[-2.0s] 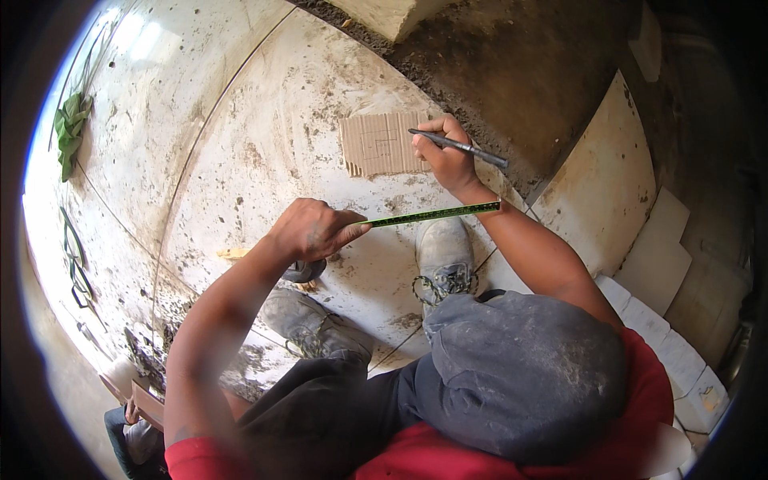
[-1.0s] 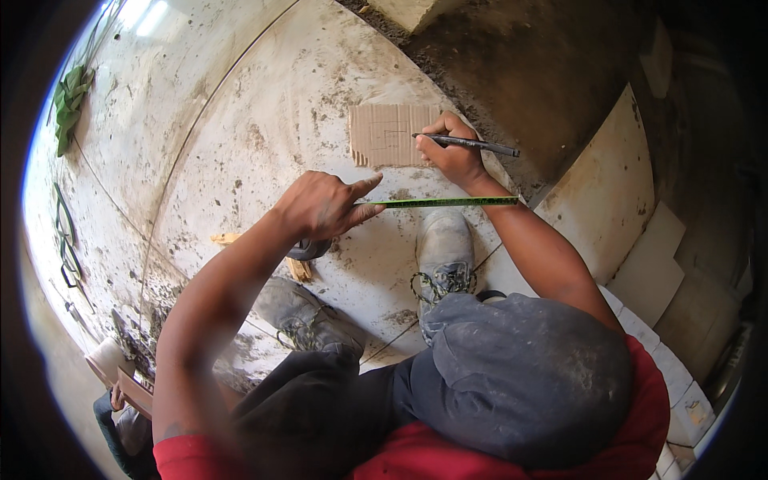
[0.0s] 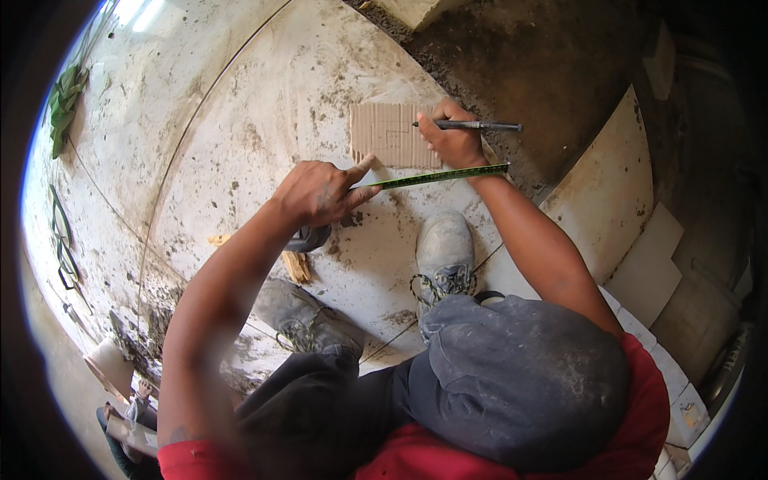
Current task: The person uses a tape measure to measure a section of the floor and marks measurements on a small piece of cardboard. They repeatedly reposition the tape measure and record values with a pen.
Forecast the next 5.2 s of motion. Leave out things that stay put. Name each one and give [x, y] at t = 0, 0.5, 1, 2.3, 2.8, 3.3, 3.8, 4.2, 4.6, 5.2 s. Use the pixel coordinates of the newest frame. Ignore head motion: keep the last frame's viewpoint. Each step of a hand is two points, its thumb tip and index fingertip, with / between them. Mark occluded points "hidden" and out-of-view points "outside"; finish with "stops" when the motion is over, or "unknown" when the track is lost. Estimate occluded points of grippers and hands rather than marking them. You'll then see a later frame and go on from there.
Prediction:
black tape measure with green blade: [307, 238] [306, 238] [292, 205] [275, 178] stops
black pen: [468, 125] [469, 125] [488, 130] [468, 73] [452, 55] [446, 51] [440, 51] [441, 50] stops
left hand: [374, 190]/[368, 156] [370, 188]/[362, 168] [328, 118]/[322, 161] [332, 93]/[305, 146] [335, 94]/[307, 149] stops
right hand: [416, 118]/[435, 128] [421, 112]/[425, 112] [469, 86]/[474, 85] [418, 47]/[435, 47] [402, 40]/[424, 38] stops

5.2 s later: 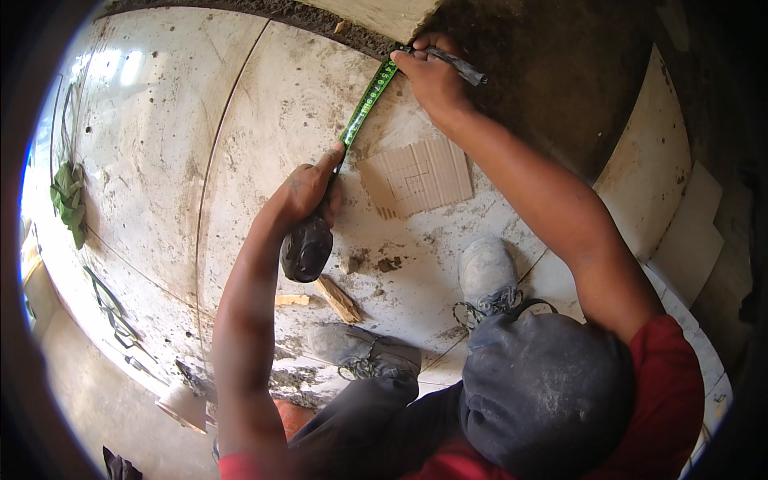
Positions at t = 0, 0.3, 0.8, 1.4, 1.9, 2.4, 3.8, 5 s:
black pen: [450, 60] [454, 62] [459, 67] [461, 71] [460, 72] [458, 71] [466, 75] [469, 91]
right hand: [390, 54]/[414, 46] [391, 54]/[415, 46] [396, 55]/[419, 50] [396, 55]/[419, 50] [395, 54]/[418, 51] [395, 55]/[417, 51] [419, 43]/[415, 44] [420, 51]/[420, 46]

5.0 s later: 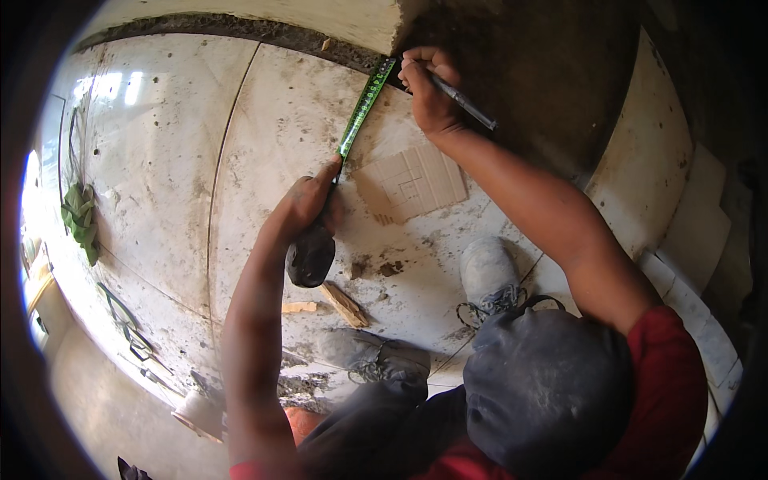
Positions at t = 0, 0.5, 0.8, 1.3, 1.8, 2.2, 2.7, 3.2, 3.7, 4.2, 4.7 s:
black tape measure with green blade: [311, 256] [314, 246] stops
black pen: [455, 95] [505, 131] [524, 169] [528, 169] [503, 185] [490, 181] [486, 168] [486, 170] [488, 170] [493, 165] [485, 165]
left hand: [335, 156]/[333, 216] [338, 151]/[338, 208] stops
right hand: [403, 61]/[404, 56] [456, 99]/[456, 88] [483, 142]/[484, 134] [485, 145]/[486, 136] [456, 170]/[458, 158] [434, 177]/[450, 171] [435, 165]/[449, 165] [430, 168]/[446, 165] [433, 172]/[447, 168] [436, 163]/[443, 158] [432, 161]/[436, 150]

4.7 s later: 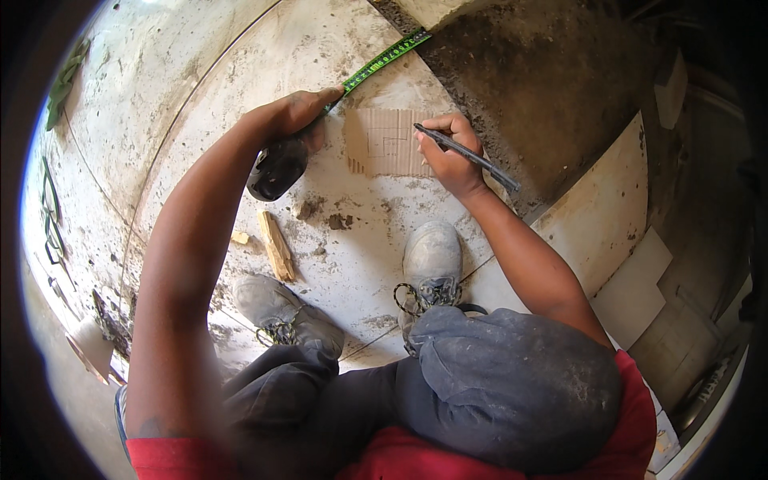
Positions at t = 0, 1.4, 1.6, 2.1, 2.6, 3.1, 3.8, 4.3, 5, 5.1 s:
right hand: [420, 135]/[428, 126] [421, 132]/[430, 126] [422, 131]/[433, 123] [409, 129]/[422, 130] stops

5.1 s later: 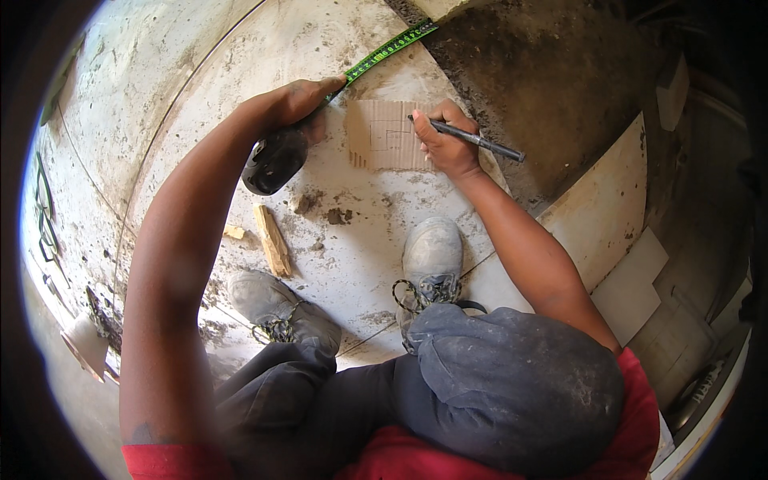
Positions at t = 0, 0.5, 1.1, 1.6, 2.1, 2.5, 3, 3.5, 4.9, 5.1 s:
black pen: [468, 137] [466, 136] [465, 136] [466, 136] [465, 137] [466, 137] [476, 148] [463, 170] [463, 160] [463, 160]
right hand: [411, 117]/[432, 128] [412, 117]/[432, 129] [410, 119]/[432, 129] [410, 118]/[432, 129] [411, 119]/[432, 129] [411, 118]/[433, 129] [420, 124]/[433, 127] [418, 142]/[425, 130] [410, 131]/[429, 137] [408, 131]/[428, 138]

